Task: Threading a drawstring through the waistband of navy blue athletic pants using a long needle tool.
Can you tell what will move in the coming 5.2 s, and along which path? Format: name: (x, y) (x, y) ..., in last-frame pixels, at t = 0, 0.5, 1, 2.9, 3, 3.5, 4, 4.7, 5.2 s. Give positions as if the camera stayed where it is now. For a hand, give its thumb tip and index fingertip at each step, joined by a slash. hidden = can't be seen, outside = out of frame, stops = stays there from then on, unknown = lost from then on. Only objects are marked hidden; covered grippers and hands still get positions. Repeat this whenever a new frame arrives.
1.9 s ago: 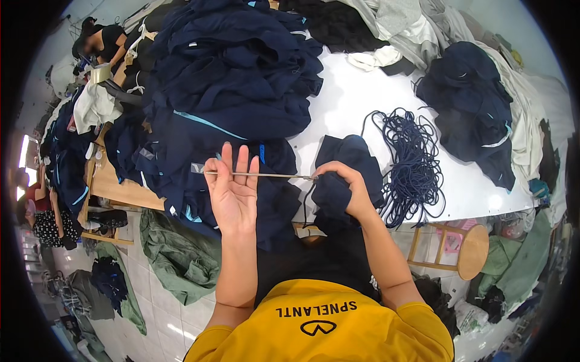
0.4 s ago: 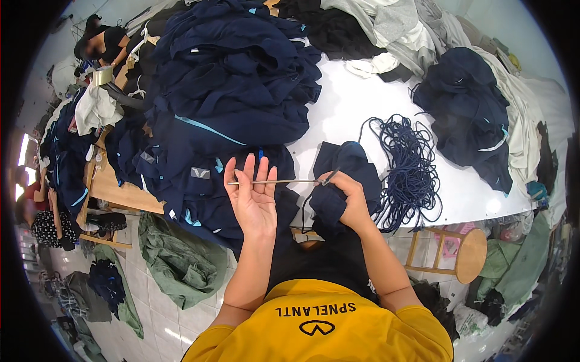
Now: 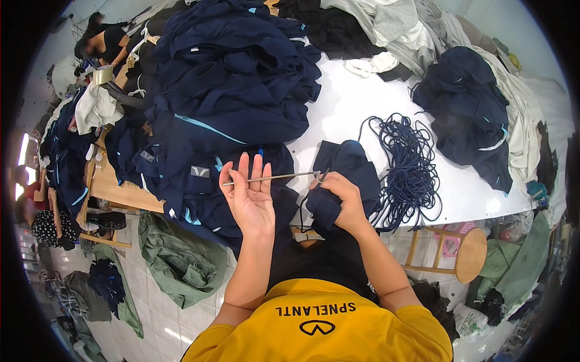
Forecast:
long metal threading needle: (272, 177) (277, 183) (282, 184) hidden hidden hidden hidden hidden hidden
navy athletic pants: (343, 184) (347, 184) (345, 183) (187, 150) (179, 167) (227, 187) (438, 58) (465, 103) (465, 103)
navy drawstring: (302, 205) (303, 206) (303, 207) (257, 186) (269, 186) hidden hidden hidden hidden
left hand: (228, 173)/(230, 164) (235, 176)/(238, 168) (240, 177)/(242, 170) (87, 163)/(90, 157) (78, 177)/(79, 174) (180, 193)/(210, 151) (264, 206)/(254, 176) (247, 214)/(252, 203) (271, 198)/(279, 181)
right hand: (317, 200)/(316, 190) (324, 192)/(323, 181) (323, 189)/(322, 176) (294, 199)/(293, 145) (311, 182)/(309, 157) (275, 215)/(258, 141) (477, 71)/(490, 65) (422, 116)/(419, 114) (327, 188)/(312, 179)

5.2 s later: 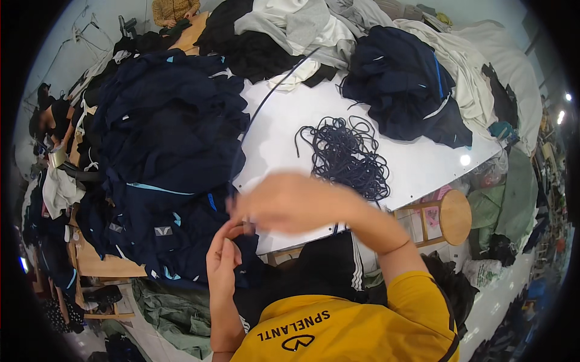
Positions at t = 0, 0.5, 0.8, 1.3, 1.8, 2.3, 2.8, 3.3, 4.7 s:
long metal threading needle: hidden hidden hidden (228, 227) (234, 230) (230, 241) (228, 246) (252, 260) (253, 271)
navy athletic pants: (208, 231) (208, 231) (208, 231) (208, 231) (208, 231) (208, 231) (208, 231) (208, 231) (224, 246)
navy drawstring: (254, 118) (289, 202) (298, 224) (280, 227) (273, 228) (271, 230) (270, 234) (274, 234) (283, 233)
left hand: (226, 238)/(230, 221) (277, 243)/(284, 260) (293, 263)/(286, 275) (185, 232)/(198, 213) (199, 237)/(201, 229) (203, 242)/(196, 231) (199, 246)/(192, 239) (222, 256)/(223, 257) (210, 265)/(200, 250)
right hand: (264, 219)/(247, 215) (274, 231)/(256, 218) (356, 165)/(350, 154) (319, 202)/(317, 183) (281, 213)/(277, 213) (278, 213)/(278, 214) (271, 223)/(271, 225) (299, 199)/(298, 191) (270, 264)/(255, 266)

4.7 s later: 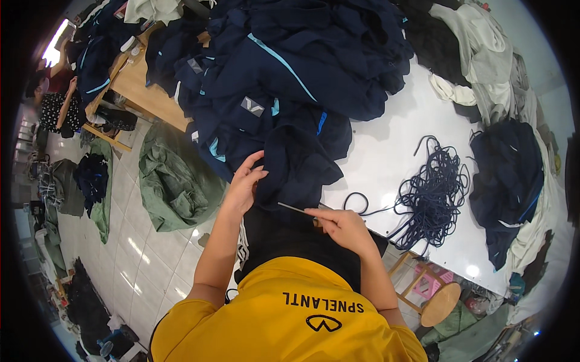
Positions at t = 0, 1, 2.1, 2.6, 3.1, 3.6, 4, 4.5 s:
long metal threading needle: (304, 212) (344, 153) (439, 164) (431, 166) (388, 161) (379, 186) (368, 175) (398, 171)
navy athletic pants: (295, 167) (299, 182) (325, 178) (331, 187) (339, 182) (313, 167) (301, 167) (314, 185)
navy drawstring: (360, 204) (365, 209) hidden hidden hidden (389, 213) (388, 213) (368, 221)
left hand: (265, 174)/(265, 152) (267, 208)/(271, 196) (242, 135)/(255, 133) (267, 152)/(277, 150) (344, 215)/(357, 139) (305, 134)/(308, 126) (253, 123)/(276, 117) (280, 204)/(289, 152)
right hand: (323, 219)/(309, 209) (324, 171)/(332, 169) (419, 175)/(412, 180) (413, 178)/(409, 183) (371, 181)/(365, 181) (340, 200)/(359, 190) (348, 201)/(357, 193) (381, 202)/(388, 194)

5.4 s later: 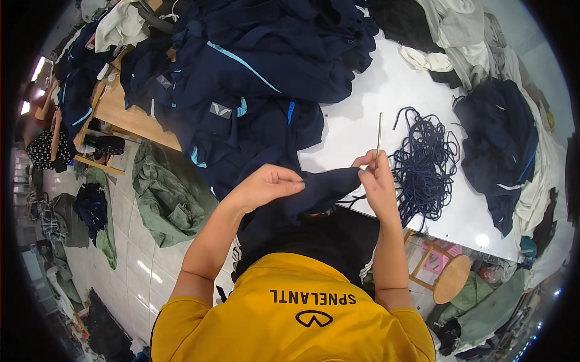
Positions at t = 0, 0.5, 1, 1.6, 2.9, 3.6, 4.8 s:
long metal threading needle: (378, 149) (345, 194) (343, 197) (344, 221) (348, 221) (349, 219) hidden
navy athletic pants: (285, 172) (281, 187) (283, 189) (276, 182) (279, 180) (281, 177) (291, 188)
navy drawstring: (352, 200) (355, 184) (356, 185) (353, 188) (354, 189) (356, 189) hidden
left hand: (299, 186)/(303, 188) (304, 178)/(306, 181) (306, 187)/(308, 188) (314, 214)/(315, 213) (319, 207)/(320, 207) (318, 204)/(317, 203) (307, 220)/(296, 206)
right hand: (361, 175)/(362, 161) (364, 203)/(354, 191) (365, 207)/(353, 196) (362, 224)/(350, 217) (360, 224)/(349, 222) (367, 225)/(359, 218) (347, 223)/(362, 213)

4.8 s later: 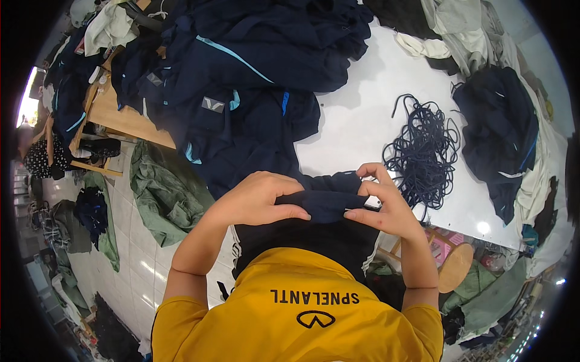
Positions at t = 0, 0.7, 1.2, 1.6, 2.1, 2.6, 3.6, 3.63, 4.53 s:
navy athletic pants: (290, 181) (294, 180) (296, 184) (296, 182) (285, 177) (304, 197) (284, 172) (285, 171) (309, 181)
navy drawstring: hidden hidden (350, 175) (348, 179) (353, 179) (370, 187) hidden hidden (380, 179)
left hand: (307, 214)/(296, 200) (311, 217)/(302, 204) (308, 214)/(297, 196) (308, 208)/(298, 199) (328, 223)/(307, 214) (291, 193)/(283, 185) (334, 205)/(320, 196) (335, 201)/(322, 193) (338, 200)/(336, 190)
right hand: (349, 215)/(364, 205) (354, 209)/(357, 190) (357, 208)/(375, 209) (353, 215)/(362, 209) (342, 209)/(361, 215) (377, 220)/(383, 206) (346, 212)/(351, 181) (342, 213)/(348, 176) (400, 186)/(405, 186)

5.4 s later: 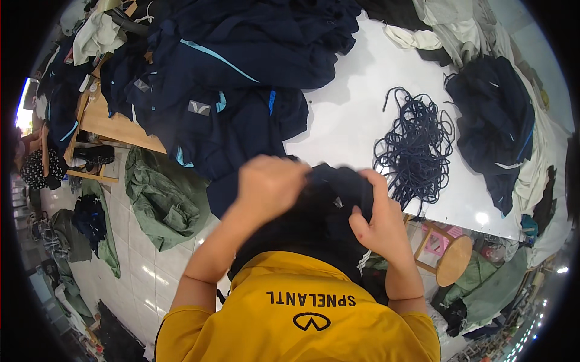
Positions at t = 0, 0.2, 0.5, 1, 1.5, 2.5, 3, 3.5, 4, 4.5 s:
navy athletic pants: (295, 199) (277, 178) (271, 187) (287, 188) (288, 188) (278, 186) (268, 191) (241, 157) (293, 189) (280, 183)
left hand: (296, 179)/(303, 171) (232, 126)/(233, 118) (344, 194)/(345, 186) (320, 231)/(312, 221) (317, 227)/(313, 215) (326, 198)/(319, 187) (329, 224)/(320, 221) (169, 122)/(157, 116) (320, 186)/(329, 172) (348, 225)/(352, 216)
right hand: (354, 211)/(361, 181) (350, 236)/(351, 191) (378, 193)/(387, 175) (377, 206)/(387, 195) (377, 211)/(388, 199) (343, 226)/(379, 164) (340, 217)/(333, 193) (311, 249)/(340, 186) (396, 212)/(396, 200) (378, 234)/(373, 198)

